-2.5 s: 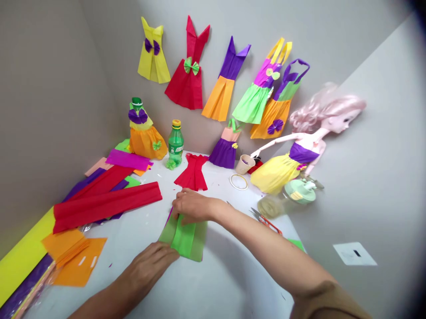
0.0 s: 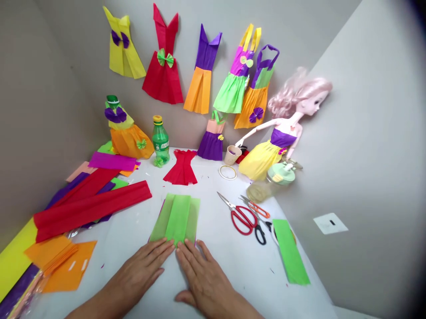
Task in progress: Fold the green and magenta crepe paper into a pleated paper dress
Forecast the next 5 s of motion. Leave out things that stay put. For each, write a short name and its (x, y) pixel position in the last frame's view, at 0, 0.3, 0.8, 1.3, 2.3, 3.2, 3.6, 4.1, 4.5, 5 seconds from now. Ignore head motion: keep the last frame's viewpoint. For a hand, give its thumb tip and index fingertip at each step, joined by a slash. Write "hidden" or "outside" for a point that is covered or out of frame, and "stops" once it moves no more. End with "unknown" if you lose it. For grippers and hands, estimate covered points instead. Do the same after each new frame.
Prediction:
green and magenta crepe paper dress: (176, 221) (176, 222) (176, 222) (177, 222) (174, 221) (177, 223) (179, 225) (176, 231) (173, 246) (172, 246)
left hand: (161, 264)/(175, 247) (159, 273)/(169, 248) (161, 272)/(170, 247) (165, 263)/(176, 252) (158, 237)/(154, 213) (166, 240)/(165, 241) (169, 240)/(170, 237) (168, 237)/(169, 244) (163, 241)/(170, 245) (160, 239)/(167, 246)
right hand: (174, 298)/(176, 252) (180, 294)/(180, 251) (203, 257)/(197, 252) (195, 212)/(197, 204) (175, 204)/(174, 196) (181, 250)/(182, 244) (184, 248)/(183, 246) (184, 248)/(179, 249) (189, 246)/(179, 248) (187, 244)/(181, 250)

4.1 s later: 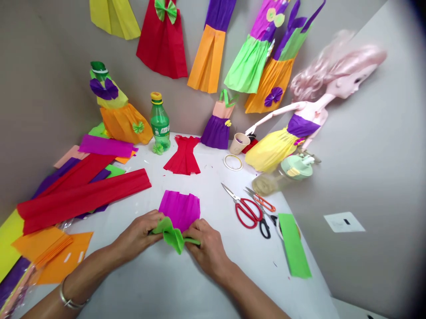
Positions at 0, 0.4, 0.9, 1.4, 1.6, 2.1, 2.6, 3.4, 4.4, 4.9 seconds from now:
green and magenta crepe paper dress: (178, 223) (174, 240) (174, 240) (174, 241) (174, 241) (173, 242) (172, 242) (171, 250) (169, 248) (169, 244)
left hand: (169, 231)/(170, 236) (164, 234)/(171, 238) (161, 232)/(168, 240) (166, 235)/(170, 237) (166, 238)/(169, 239) (162, 236)/(168, 240) stops
right hand: (187, 241)/(181, 242) (192, 239)/(181, 241) (190, 238)/(183, 243) (185, 238)/(178, 237) (183, 240)/(178, 240) (183, 241)/(179, 243) (182, 243)/(181, 245) (186, 254)/(175, 244) (177, 249)/(176, 252) (174, 249)/(173, 248)

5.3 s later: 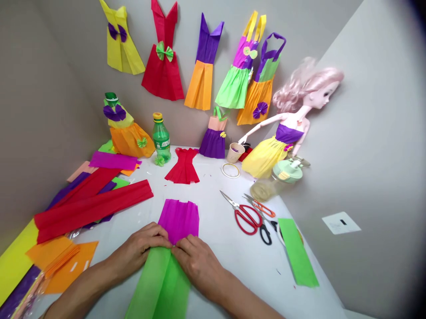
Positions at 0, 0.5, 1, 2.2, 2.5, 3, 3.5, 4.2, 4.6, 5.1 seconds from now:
left hand: (163, 245)/(172, 251) (162, 246)/(171, 252) (162, 245)/(172, 251) (162, 246)/(172, 251) (163, 246)/(173, 251) (162, 245)/(169, 250) (157, 246)/(167, 245) (150, 245)/(151, 248) (148, 262)/(159, 250) (164, 293)/(170, 260)

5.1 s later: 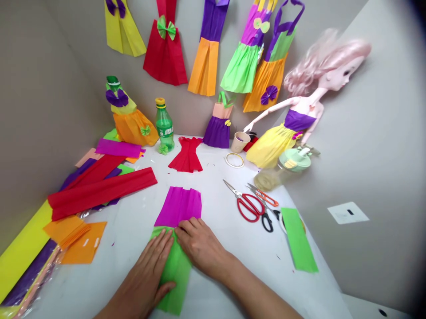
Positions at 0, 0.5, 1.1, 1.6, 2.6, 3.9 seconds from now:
left hand: (168, 270)/(173, 241) (153, 236)/(154, 224) (158, 223)/(155, 227) (168, 229)/(163, 222) (143, 285)/(132, 275) (145, 292)/(151, 294)

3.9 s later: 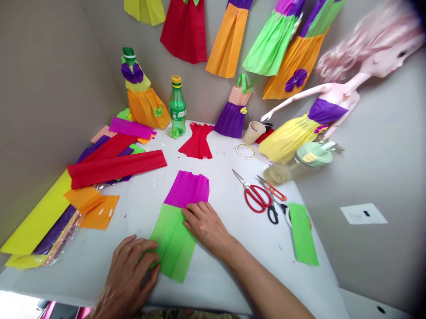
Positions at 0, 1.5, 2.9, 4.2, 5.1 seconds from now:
left hand: (153, 259)/(158, 262) (156, 243)/(177, 224) (155, 252)/(176, 215) (160, 199)/(165, 202) (166, 199)/(164, 196)
right hand: (183, 221)/(183, 214) (183, 221)/(182, 211) (184, 224)/(175, 214) stops

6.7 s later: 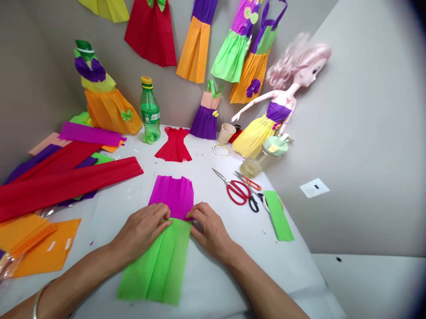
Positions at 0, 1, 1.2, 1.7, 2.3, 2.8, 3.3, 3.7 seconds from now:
left hand: (168, 219)/(163, 224) (169, 219)/(169, 218) (170, 219)/(170, 220) (171, 217)/(169, 220) (170, 217)/(169, 219) (171, 217)/(170, 218) (175, 217)/(172, 216) (175, 217)/(172, 214)
right hand: (189, 224)/(185, 222) (190, 221)/(187, 222) (189, 223)/(187, 226) (196, 224)/(187, 225) (179, 226)/(185, 224) (185, 220)/(188, 224) stops

